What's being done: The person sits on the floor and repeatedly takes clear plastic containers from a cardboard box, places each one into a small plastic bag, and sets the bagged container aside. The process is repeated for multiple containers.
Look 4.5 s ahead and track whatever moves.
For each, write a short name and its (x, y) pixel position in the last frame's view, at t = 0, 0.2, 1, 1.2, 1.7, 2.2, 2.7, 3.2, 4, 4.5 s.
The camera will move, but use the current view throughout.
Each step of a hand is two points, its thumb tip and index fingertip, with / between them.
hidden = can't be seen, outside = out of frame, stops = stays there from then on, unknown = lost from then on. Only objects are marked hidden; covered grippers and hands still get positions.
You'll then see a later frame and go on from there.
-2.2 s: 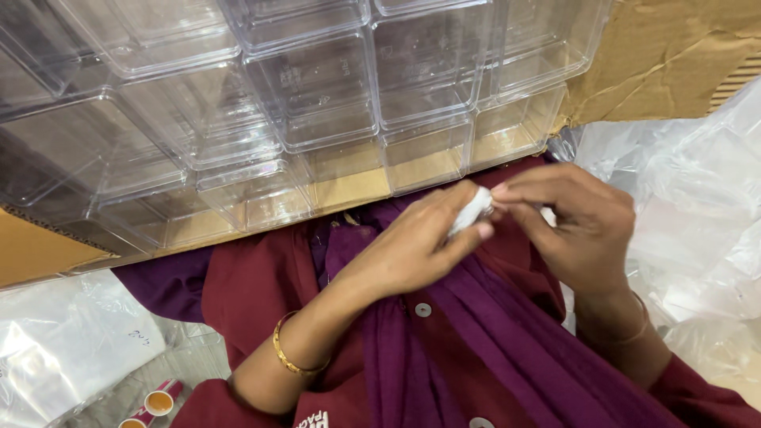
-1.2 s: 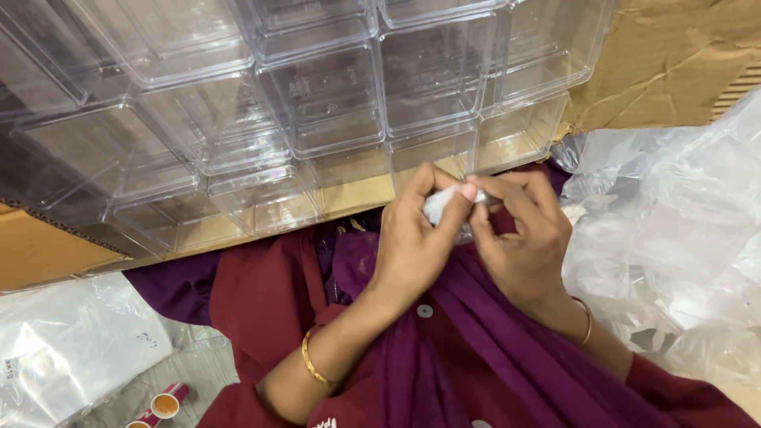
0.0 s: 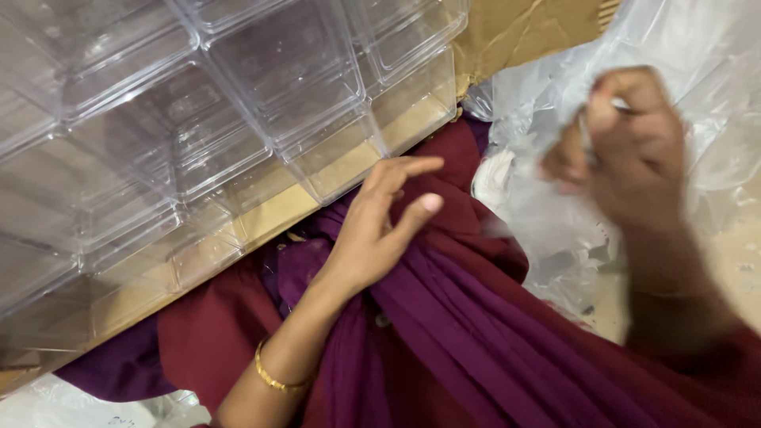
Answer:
bundle of thin plastic bags: hidden hidden (492, 181) (492, 183) (488, 180) (511, 170) (522, 169) (585, 140) (357, 189) (367, 226)
left hand: (428, 202)/(428, 176) (470, 208)/(490, 179) (471, 213)/(486, 199) (459, 214)/(475, 202) (460, 212)/(475, 197) (483, 218)/(515, 191) (482, 217)/(509, 197) (553, 209)/(538, 87) (314, 236)/(294, 201) (322, 207)/(280, 154)
right hand: (570, 118)/(552, 131) (566, 254)/(562, 259) (500, 193)/(498, 192) (488, 194)/(490, 197) (479, 190)/(476, 189) (527, 184)/(526, 188) (552, 177)/(549, 182) (654, 92)/(622, 100) (416, 143)/(399, 111) (379, 145)/(376, 144)

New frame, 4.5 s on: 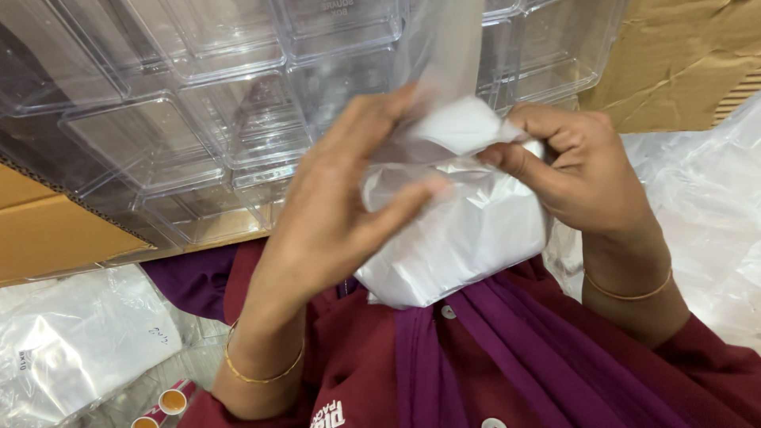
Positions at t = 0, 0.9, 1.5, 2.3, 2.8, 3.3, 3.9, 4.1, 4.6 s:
bundle of thin plastic bags: (458, 220) (422, 177) (466, 174) (455, 140) (429, 181) (359, 258) (358, 283) (357, 285) (350, 283)
clear plastic container with lid: hidden hidden outside outside outside (437, 179) (489, 210) (482, 212) (480, 221)
left hand: (438, 186)/(421, 134) (434, 102)/(424, 89) (495, 113)/(493, 121) (476, 120)/(478, 105) (489, 121)/(475, 45) (411, 146)/(459, 151) (458, 183)/(486, 196) (468, 182)/(490, 201) (471, 195)/(482, 210)
right hand: (486, 159)/(482, 158) (509, 134)/(505, 115) (571, 90)/(556, 79) outside (663, 72)/outside (665, 90)/(649, 58) (506, 283)/(555, 109) (500, 279)/(527, 122) (497, 281)/(517, 133)

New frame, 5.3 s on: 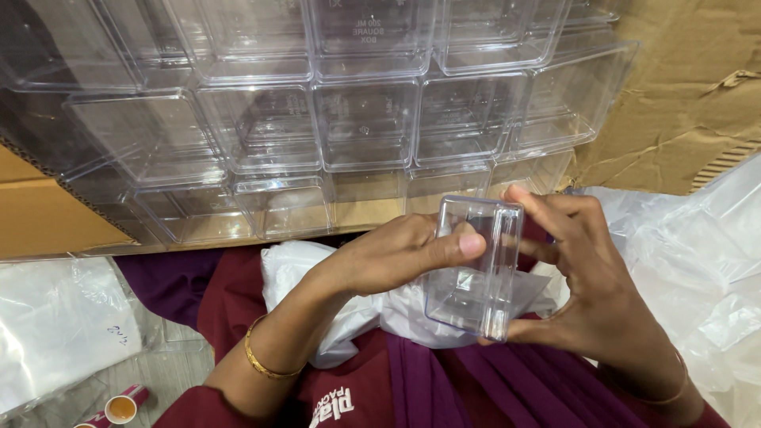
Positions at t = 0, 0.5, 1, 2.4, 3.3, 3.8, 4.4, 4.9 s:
bundle of thin plastic bags: (339, 307) (303, 293) (306, 264) (302, 277) (309, 283) (378, 133) (378, 176) (262, 234)
clear plastic container with lid: (473, 267) (478, 240) (472, 260) (443, 305) (470, 250) (737, 43) hidden hidden
clear plastic container with lid: hidden hidden hidden hidden hidden hidden (601, 175) (506, 265)
left hand: (474, 246)/(476, 256) (488, 232)/(468, 218) (488, 336)/(506, 234) (457, 316)/(464, 261) (409, 198)/(439, 205) (582, 94)/(569, 79) (513, 195)/(572, 162) (392, 300)/(373, 265)
right hand: (483, 335)/(512, 190) (474, 322)/(498, 176) (486, 337)/(485, 210) (466, 323)/(440, 251) (489, 269)/(525, 203) (641, 68)/(680, 16) (607, 149)/(642, 72) (547, 212)/(534, 215)

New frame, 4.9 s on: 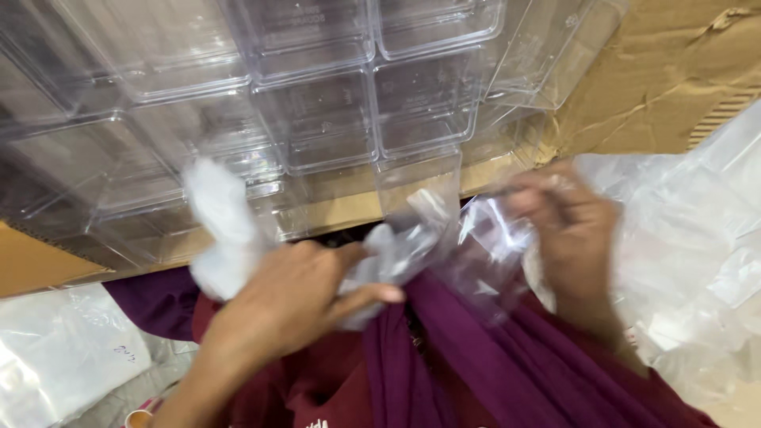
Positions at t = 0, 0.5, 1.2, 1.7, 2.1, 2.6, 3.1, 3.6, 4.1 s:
bundle of thin plastic bags: (238, 244) (305, 294) (230, 322) (269, 324) (266, 323) (257, 332) (255, 328) (253, 332) (205, 335)
clear plastic container with lid: (487, 250) (436, 303) (343, 266) (395, 274) (410, 270) (413, 282) (408, 295) (408, 297) (347, 197)
left hand: (377, 296)/(359, 261) (396, 300)/(435, 291) (298, 284)/(358, 258) (362, 271)/(410, 270) (372, 274)/(417, 259) (376, 294)/(421, 270) (381, 299)/(418, 300) (384, 311)/(425, 299) (294, 239)/(289, 221)
right hand: (524, 189)/(513, 193) (489, 240)/(478, 232) (598, 216)/(587, 184) (417, 327)/(412, 272) (424, 342)/(415, 203) (441, 349)/(420, 214) (430, 377)/(417, 227) (430, 373)/(414, 232) (360, 259)/(345, 232)

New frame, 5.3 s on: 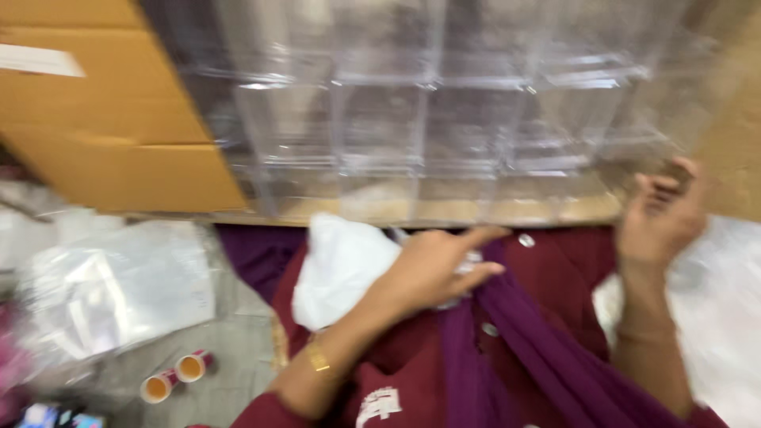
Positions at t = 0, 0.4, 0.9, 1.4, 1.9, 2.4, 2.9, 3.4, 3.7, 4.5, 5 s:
bundle of thin plastic bags: (345, 271) (392, 241) (346, 281) (285, 342) (332, 308) (315, 291) (316, 290) (316, 291) (315, 289) (371, 263) (359, 267)
clear plastic container with lid: hidden hidden (462, 258) (354, 273) (422, 248) (443, 269) (453, 273) (460, 279) (465, 273) (495, 270) (496, 299)
left hand: (496, 268)/(496, 229) (537, 225)/(533, 185) (429, 236)/(461, 243) (336, 269)/(365, 270) (382, 230)/(431, 258) (426, 250)/(443, 273) (444, 256)/(449, 273) (456, 263)/(437, 302) (468, 254)/(443, 296) (499, 289)/(509, 249) (502, 298)/(514, 257)

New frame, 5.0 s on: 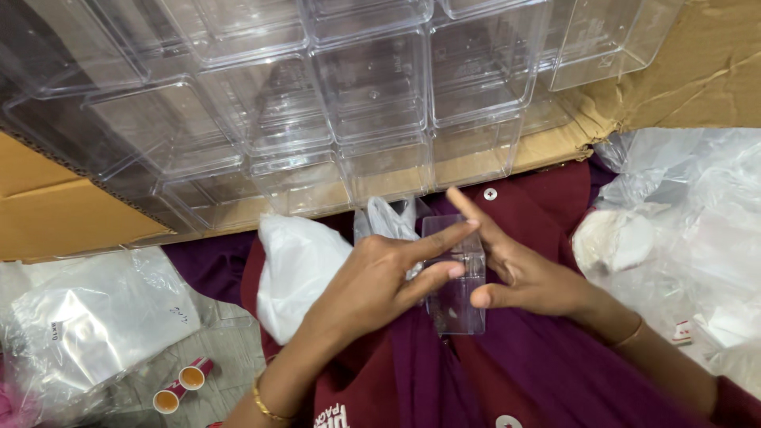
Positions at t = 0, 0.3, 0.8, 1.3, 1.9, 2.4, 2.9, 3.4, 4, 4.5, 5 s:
bundle of thin plastic bags: (300, 271) (309, 271) (338, 239) (415, 222) (404, 241) (399, 212) (410, 216) (451, 186) (527, 199) (528, 195) (529, 208)
clear plastic container with lid: (455, 273) (454, 275) (550, 196) (582, 129) (582, 129) (582, 129) (589, 204) (616, 307) hidden hidden hidden
small clear plastic bag: hidden hidden hidden (511, 229) (540, 251) (593, 212) (608, 252) (592, 284) hidden hidden hidden
left hand: (457, 274)/(468, 225) (457, 268)/(469, 235) (472, 239)/(476, 190) (510, 207)/(515, 200) (488, 203)/(480, 212) (523, 145)/(543, 87) (545, 169)/(556, 149) (581, 158)/(587, 144) (574, 119)/(588, 116) (575, 141)/(574, 134) (559, 127)/(537, 153)
right hand: (475, 297)/(453, 198) (477, 290)/(442, 228) (534, 234)/(574, 154) (574, 166)/(622, 96) (607, 254)/(584, 264) (651, 131)/(640, 101) (626, 183)/(616, 169) (670, 242)/(594, 217) outside (581, 184)/(576, 174) (710, 176)/(681, 177)

